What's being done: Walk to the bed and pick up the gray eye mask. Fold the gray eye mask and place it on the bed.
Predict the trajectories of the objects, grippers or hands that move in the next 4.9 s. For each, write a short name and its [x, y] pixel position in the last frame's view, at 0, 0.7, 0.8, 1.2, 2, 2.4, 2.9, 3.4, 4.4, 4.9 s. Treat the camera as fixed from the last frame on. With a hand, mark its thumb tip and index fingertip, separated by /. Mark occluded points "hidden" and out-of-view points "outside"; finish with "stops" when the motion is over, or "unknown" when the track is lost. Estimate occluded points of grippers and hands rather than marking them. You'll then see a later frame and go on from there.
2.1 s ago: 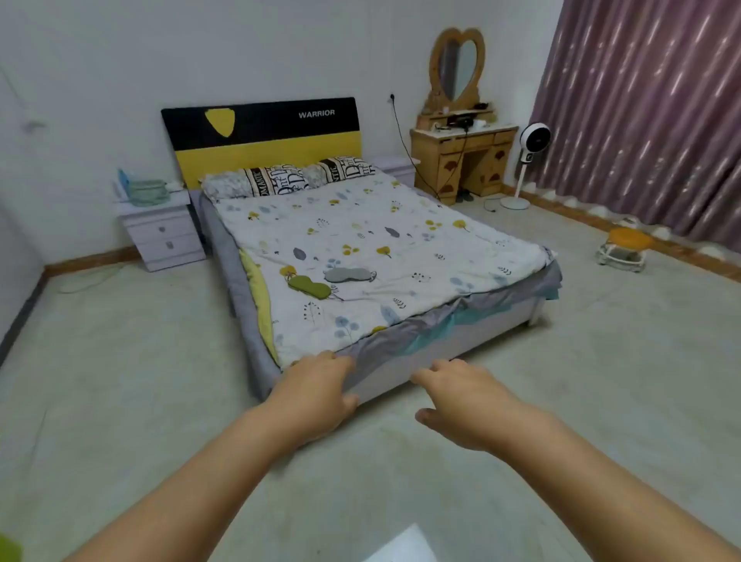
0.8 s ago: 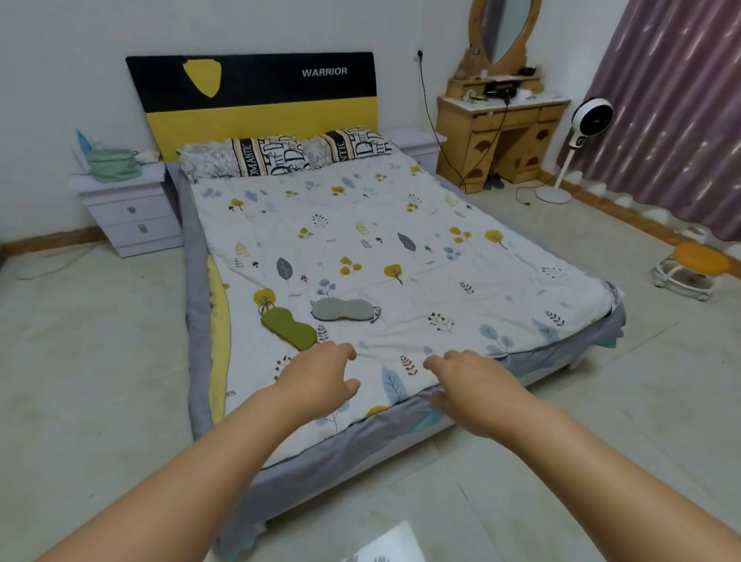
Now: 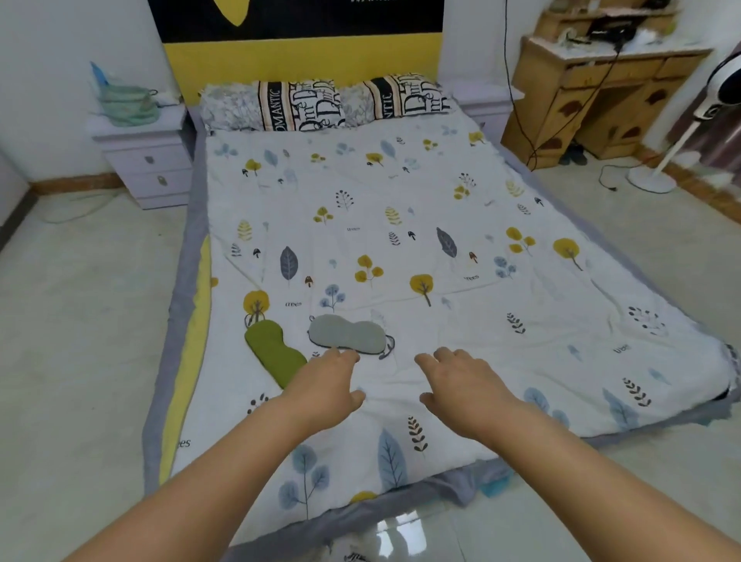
gray eye mask with pink lining: [347, 335] [347, 335] [347, 335] [351, 334] [352, 338] [344, 341] [364, 343] [367, 340] [378, 338] [391, 322]
left hand: [365, 387]/[356, 349] [329, 328]/[328, 318] [332, 330]/[330, 319] [335, 332]/[332, 325] [339, 328]/[330, 324] [343, 324]/[347, 327] [356, 344]/[357, 336] [352, 324]/[353, 317] [369, 327]/[363, 333] [380, 313]/[371, 319]
right hand: [418, 383]/[417, 354] [373, 326]/[379, 313] [373, 325]/[377, 314] [376, 337]/[375, 320] [372, 324]/[374, 316] [351, 329]/[341, 321] [375, 328]/[376, 334] [376, 334]/[383, 319] [385, 325]/[390, 327] [399, 312]/[406, 315]

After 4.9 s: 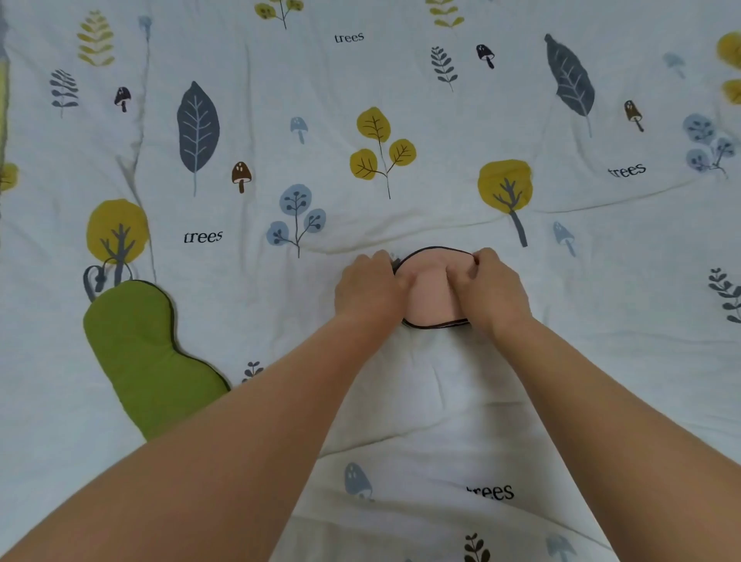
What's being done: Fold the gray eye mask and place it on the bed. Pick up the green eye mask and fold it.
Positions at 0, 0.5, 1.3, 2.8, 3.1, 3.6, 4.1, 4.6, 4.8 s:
gray eye mask with pink lining: [434, 287] [424, 300] [424, 300] [424, 300] [424, 300] [424, 300] [424, 300] [424, 300] [436, 329]
green eye mask with cream lining: [150, 362] [150, 362] [185, 383] [288, 382] [295, 388] [316, 373] [360, 364] [445, 281] [440, 286]
left hand: [407, 265]/[387, 271] [293, 284]/[291, 291] [178, 360]/[171, 354] [216, 385]/[238, 358] [289, 365]/[295, 322] [312, 370]/[306, 322] [340, 337]/[344, 328] [430, 259]/[410, 249] [422, 271]/[398, 258]
right hand: [454, 262]/[468, 266] [345, 310]/[332, 298] [242, 374]/[241, 377] [313, 352]/[329, 359] [305, 364]/[323, 311] [323, 366]/[336, 317] [371, 316]/[391, 324] [461, 238]/[474, 245] [451, 249]/[481, 250]

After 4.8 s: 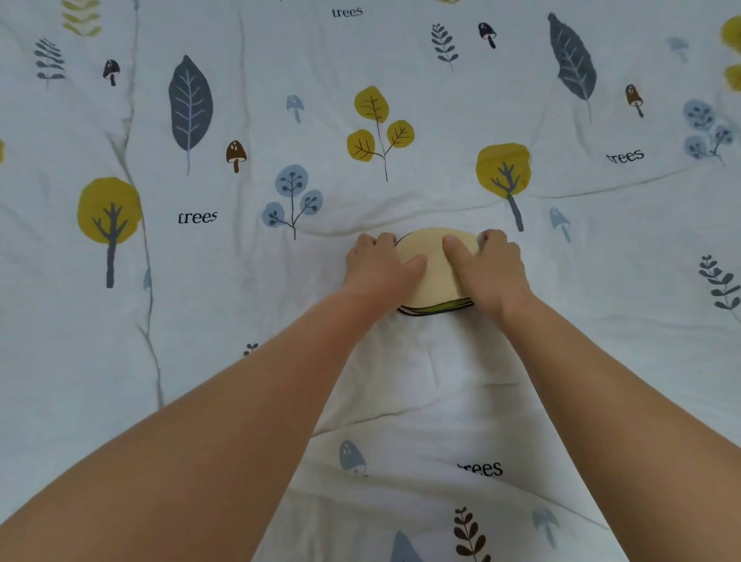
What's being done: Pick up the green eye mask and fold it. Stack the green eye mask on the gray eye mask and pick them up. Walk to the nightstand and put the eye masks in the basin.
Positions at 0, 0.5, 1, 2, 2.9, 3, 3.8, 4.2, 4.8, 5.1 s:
gray eye mask with pink lining: [431, 312] [412, 353] hidden hidden hidden hidden hidden hidden hidden hidden
green eye mask with cream lining: [435, 270] [416, 296] [290, 349] hidden hidden hidden hidden hidden hidden hidden
left hand: [418, 254]/[394, 242] [398, 276]/[393, 267] [201, 309]/[233, 274] unknown
right hand: [447, 233]/[477, 234] [424, 249]/[438, 273] [276, 225]/[346, 240] unknown

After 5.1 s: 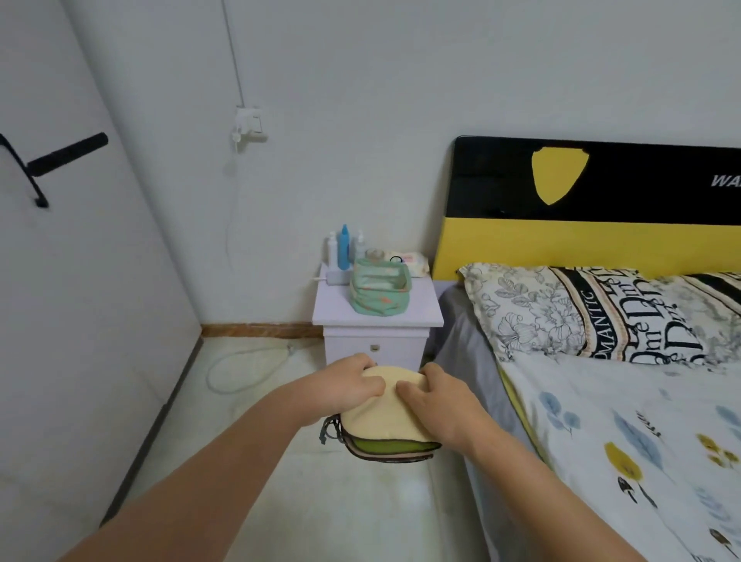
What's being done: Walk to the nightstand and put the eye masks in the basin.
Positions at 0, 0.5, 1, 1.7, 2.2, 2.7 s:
gray eye mask with pink lining: [389, 457] [401, 333] [405, 284] [384, 262] hidden hidden
green eye mask with cream lining: [387, 409] [400, 309] [403, 268] [386, 252] [384, 277] [379, 298]
left hand: [381, 380]/[382, 371] [395, 289]/[396, 288] [397, 255]/[399, 257] [380, 238]/[383, 243] [379, 269]/[380, 272] [374, 292]/[372, 293]
right hand: [397, 378]/[412, 386] [407, 286]/[414, 293] [406, 251]/[413, 256] [389, 241]/[394, 247] [386, 267]/[389, 271] [381, 289]/[384, 292]

